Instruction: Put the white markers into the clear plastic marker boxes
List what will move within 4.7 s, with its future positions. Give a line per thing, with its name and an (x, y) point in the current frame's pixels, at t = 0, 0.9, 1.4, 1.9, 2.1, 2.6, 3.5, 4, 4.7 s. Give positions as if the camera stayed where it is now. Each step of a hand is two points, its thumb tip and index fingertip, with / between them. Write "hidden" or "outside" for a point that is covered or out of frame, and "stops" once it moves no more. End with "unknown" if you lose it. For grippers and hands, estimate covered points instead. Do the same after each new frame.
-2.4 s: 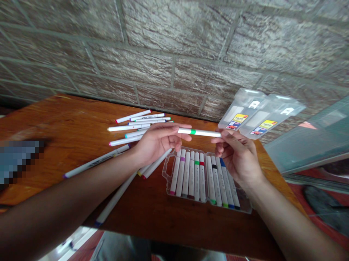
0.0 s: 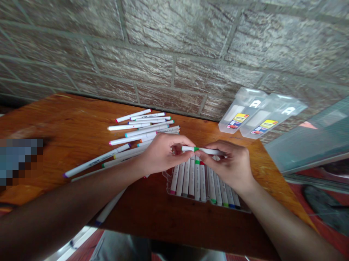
white marker with green band: (206, 151) (200, 140) (198, 134) (197, 134) (197, 134) (197, 134) (210, 135) stops
left hand: (195, 153)/(195, 153) (190, 137)/(189, 135) (188, 130)/(187, 130) (187, 128)/(185, 132) (187, 128)/(184, 132) (185, 127)/(185, 130) (193, 140)/(200, 130) (190, 132)/(197, 131) (193, 142)/(199, 130)
right hand: (196, 154)/(203, 154) (204, 145)/(204, 141) (212, 140)/(209, 133) (219, 137)/(211, 130) (220, 137)/(211, 131) (223, 134)/(213, 134) (228, 127)/(219, 133) stops

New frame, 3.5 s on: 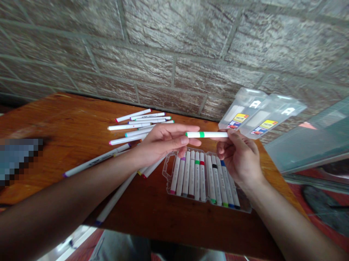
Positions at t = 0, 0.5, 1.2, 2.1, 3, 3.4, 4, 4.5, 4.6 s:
left hand: (193, 140)/(200, 130) (190, 132)/(197, 131) (193, 142)/(199, 130) (188, 136)/(195, 134) (190, 142)/(197, 129) (187, 133)/(196, 132) (192, 146)/(197, 135) (188, 141)/(195, 130) (188, 139)/(195, 129)

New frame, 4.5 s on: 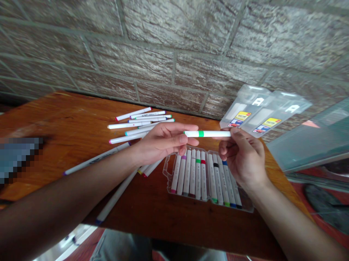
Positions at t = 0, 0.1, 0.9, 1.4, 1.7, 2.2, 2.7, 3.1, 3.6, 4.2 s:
white marker with green band: (210, 134) (210, 134) (208, 134) (207, 134) (205, 135) (204, 136) (204, 139) (205, 150) stops
left hand: (189, 140)/(197, 128) (189, 137)/(197, 127) (192, 135)/(196, 129) (190, 130)/(194, 129) (191, 135)/(194, 131) (192, 134)/(191, 135) (194, 141)/(191, 138) (195, 147)/(194, 146) (195, 152)/(195, 150) (192, 144)/(198, 143)
right hand: (230, 128)/(222, 132) (230, 128)/(222, 132) (232, 126)/(224, 131) (232, 127)/(223, 131) (229, 129)/(224, 134) (226, 131)/(221, 135) (213, 138)/(215, 138) (198, 154)/(201, 149) (198, 153)/(199, 152) (198, 153)/(200, 153)

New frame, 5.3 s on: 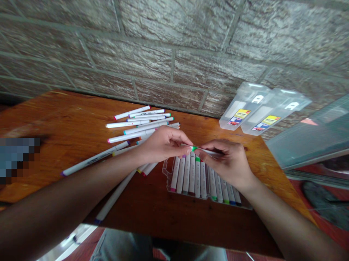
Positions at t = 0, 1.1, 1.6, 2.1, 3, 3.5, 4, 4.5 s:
white marker with green band: (203, 151) (203, 152) (202, 154) (201, 153) (200, 148) (195, 139) (191, 135) (191, 135)
left hand: (193, 152)/(193, 151) (193, 153)/(191, 154) (194, 158)/(191, 158) (194, 152)/(193, 159) (195, 147)/(196, 148) (187, 131)/(186, 134) (183, 125)/(183, 131) (183, 125)/(182, 131)
right hand: (198, 151)/(198, 154) (195, 155)/(196, 156) (195, 154)/(196, 158) (194, 155)/(196, 156) (197, 150)/(200, 151) (202, 145)/(201, 141) (208, 143)/(204, 137) (209, 144)/(204, 137)

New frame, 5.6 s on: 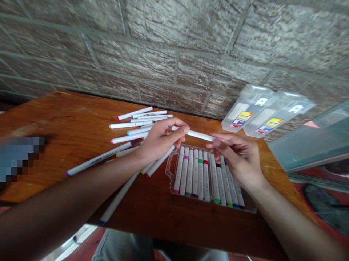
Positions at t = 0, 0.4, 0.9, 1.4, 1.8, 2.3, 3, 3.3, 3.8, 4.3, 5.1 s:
white marker with green band: (197, 135) (204, 131) (208, 132) (205, 133) (203, 136) (207, 148) (208, 150) (208, 150) (207, 150) (203, 141) (199, 136)
left hand: (193, 128)/(189, 132) (187, 125)/(193, 124) (187, 127)/(195, 123) (189, 126)/(194, 125) (193, 135)/(194, 133) (196, 148)/(199, 147) (197, 149)/(202, 150) (198, 151)/(200, 153) (198, 150)/(199, 151) (194, 137)/(193, 137) (190, 130)/(189, 131)
right hand: (213, 141)/(211, 135) (224, 132)/(219, 130) (225, 132)/(221, 130) (224, 134)/(221, 132) (220, 136)/(217, 134) (201, 152)/(204, 148) (201, 152)/(204, 151) (201, 152)/(203, 152) (200, 152)/(202, 152) (208, 145)/(206, 141) (218, 140)/(212, 135)

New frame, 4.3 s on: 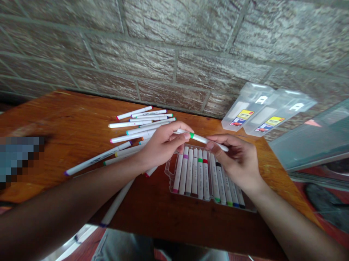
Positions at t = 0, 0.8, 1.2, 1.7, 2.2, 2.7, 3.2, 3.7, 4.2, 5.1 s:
white marker with green band: (202, 140) (198, 134) (199, 133) (202, 132) (209, 140) (213, 139) (213, 139) (212, 140) stops
left hand: (193, 136)/(192, 136) (189, 129)/(188, 130) (188, 128)/(189, 129) (188, 127)/(194, 128) (195, 134)/(199, 135) (193, 135)/(204, 131) (197, 141)/(207, 132) (195, 132)/(204, 135) (197, 140)/(205, 135) (195, 140)/(200, 138)
right hand: (207, 144)/(205, 140) (217, 139)/(212, 133) (223, 136)/(218, 130) (227, 131)/(222, 129) (212, 139)/(212, 139) (218, 136)/(218, 138) (219, 136)/(219, 141) (219, 137)/(218, 141) (219, 137)/(219, 142) (214, 139)/(215, 143)

